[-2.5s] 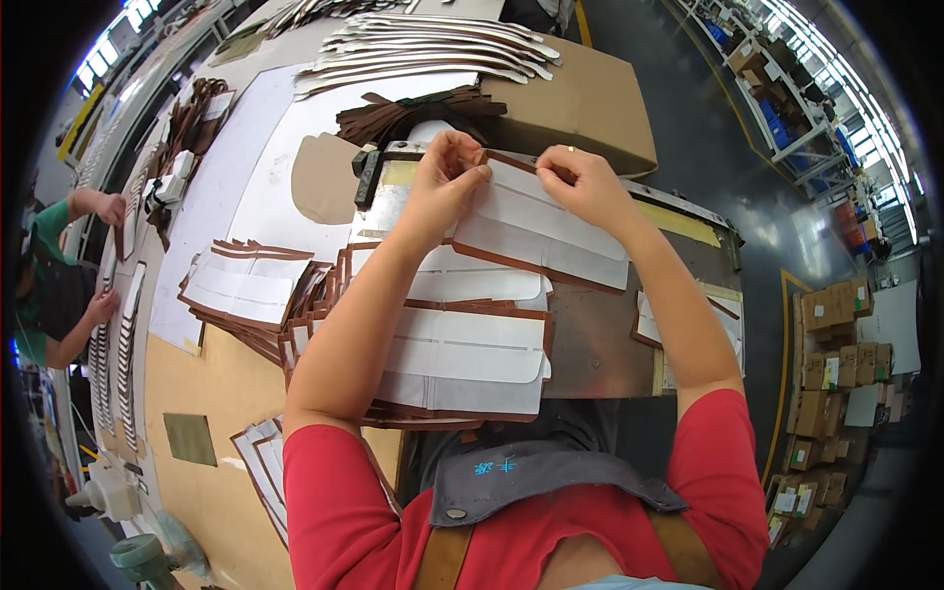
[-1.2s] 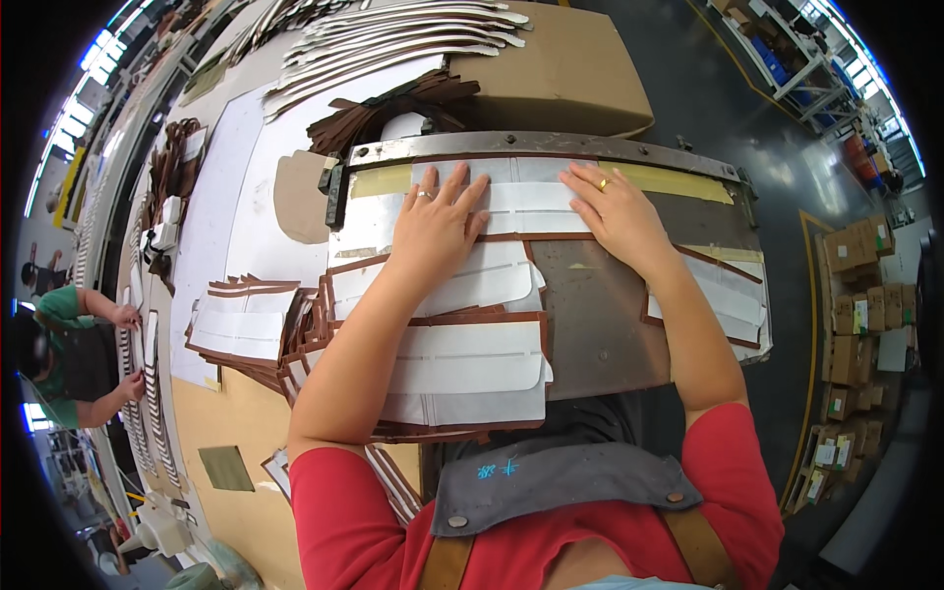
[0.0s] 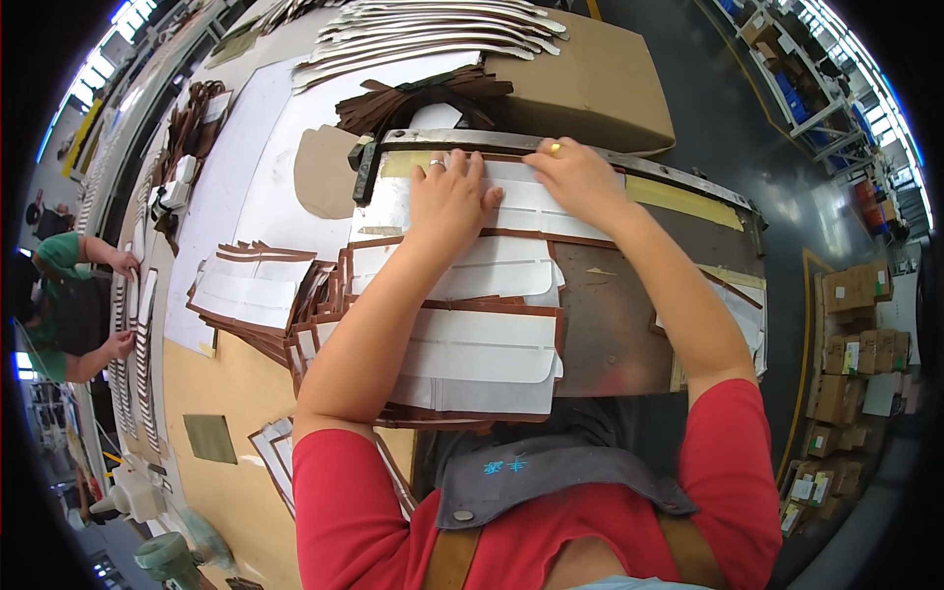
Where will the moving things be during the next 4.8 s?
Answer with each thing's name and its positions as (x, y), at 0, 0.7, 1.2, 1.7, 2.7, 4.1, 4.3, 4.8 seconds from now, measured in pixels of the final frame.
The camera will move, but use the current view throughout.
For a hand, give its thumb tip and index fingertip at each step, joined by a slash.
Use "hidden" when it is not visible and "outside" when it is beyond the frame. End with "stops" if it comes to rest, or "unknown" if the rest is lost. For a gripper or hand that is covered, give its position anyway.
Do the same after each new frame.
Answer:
white-lined brown leather panel: (519, 198) (555, 203) (715, 331) stops
white-lined brown leather panel: (465, 271) (465, 271) (465, 271) (465, 271) (537, 204) (541, 197) stops
left hand: (496, 188)/(474, 156) (466, 161)/(447, 147) (487, 177)/(477, 173) (490, 167)/(488, 158) (488, 200)/(492, 169) (503, 200)/(481, 176) (499, 200)/(487, 172) (495, 198)/(488, 165)
right hand: (539, 173)/(531, 160) (634, 198)/(640, 203) (769, 301)/(773, 299) (541, 226)/(539, 210) (610, 187)/(611, 175) (643, 112)/(652, 115) (629, 193)/(628, 175) (611, 211)/(611, 184)

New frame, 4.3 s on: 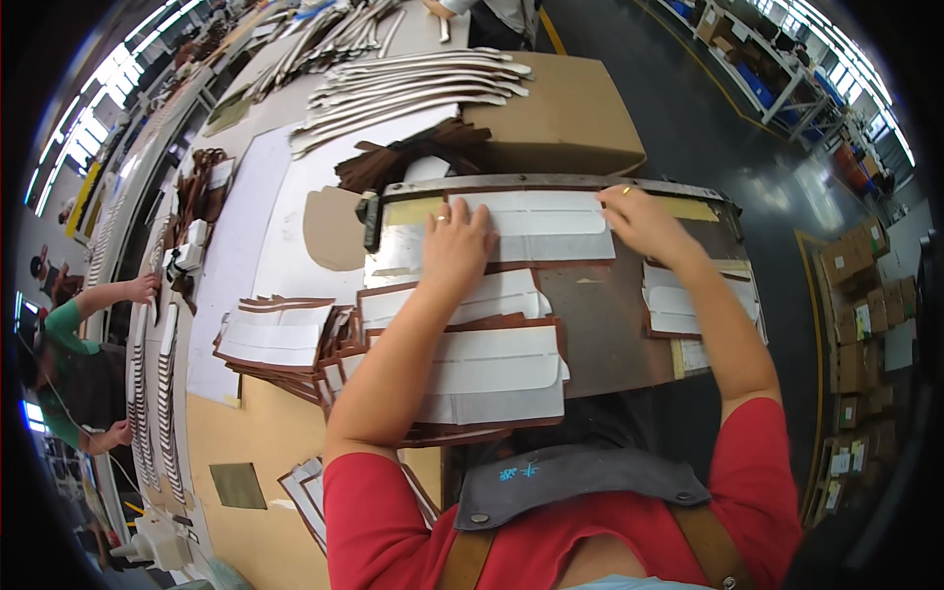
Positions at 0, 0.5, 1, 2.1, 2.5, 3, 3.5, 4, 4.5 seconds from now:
white-lined brown leather panel: (531, 227) (535, 226) (530, 234) (530, 238) (526, 249) (518, 231) (521, 227) (543, 215) (527, 226)
left hand: (492, 235)/(479, 212) (488, 233)/(479, 205) (486, 239)/(480, 213) (470, 224)/(456, 200) (478, 208)/(467, 180) (445, 194)/(432, 172) (456, 188)/(442, 158) (517, 250)/(511, 236) (498, 238)/(489, 220)
right hand: (605, 209)/(603, 194) (593, 229)/(589, 205) (602, 234)/(590, 211) (556, 209)/(559, 204) (490, 197)/(492, 197) (609, 190)/(603, 210) (564, 197)/(569, 191) (566, 243)/(552, 256) (578, 223)/(572, 207)

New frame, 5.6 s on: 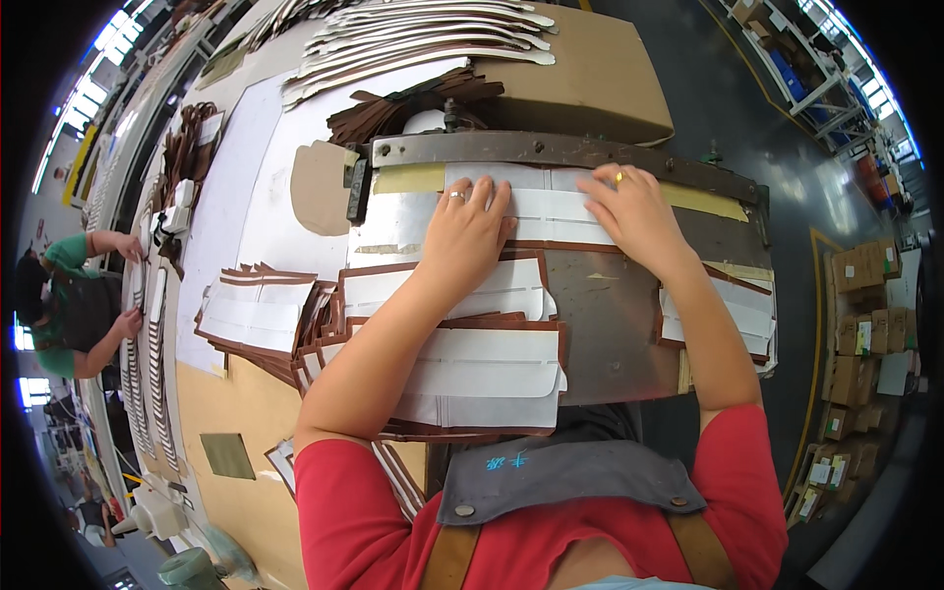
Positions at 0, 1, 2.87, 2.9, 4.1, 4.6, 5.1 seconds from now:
white-lined brown leather panel: (540, 206) (545, 211) (737, 320) stops
white-lined brown leather panel: (469, 295) (469, 295) (529, 212) (532, 209) (536, 213) (522, 214) (539, 227)
left hand: (508, 219)/(505, 185) (503, 199)/(473, 163) (486, 188)/(481, 159) (482, 194)/(479, 164) (488, 210)/(484, 182) (472, 190)/(458, 155) (477, 191)/(464, 157)
right hand: (587, 205)/(579, 180) (639, 187)/(643, 185) (613, 160)/(622, 161) (616, 160)/(625, 160) (614, 213)/(609, 192) (525, 182)/(514, 157) (561, 195)/(567, 181)

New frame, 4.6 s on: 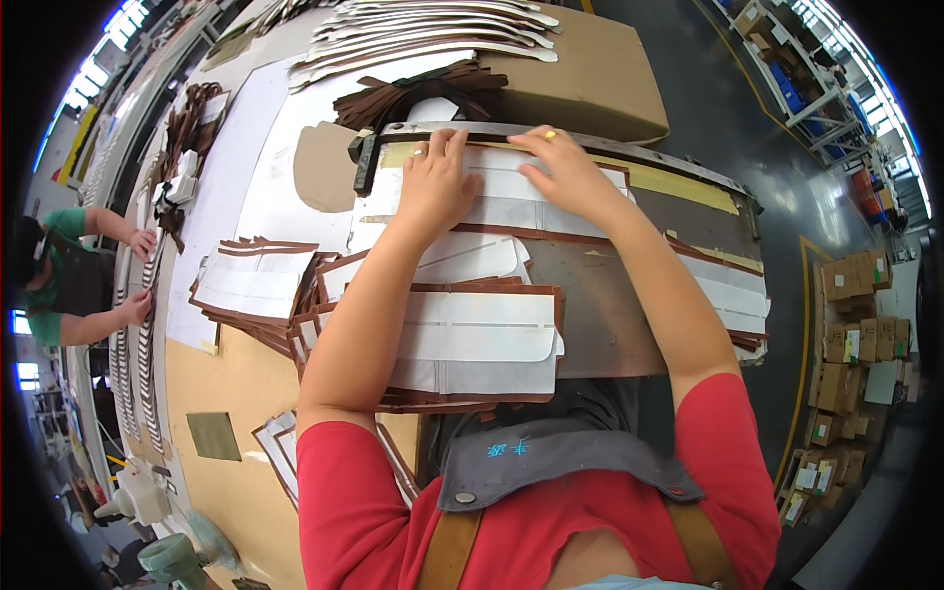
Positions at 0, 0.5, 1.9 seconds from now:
white-lined brown leather panel: (524, 193) (541, 208) (536, 186)
left hand: (475, 171)/(464, 137) (480, 172)/(469, 140) (503, 192)/(505, 162)
right hand: (527, 165)/(517, 141) (560, 180)/(567, 168) (597, 201)/(593, 176)

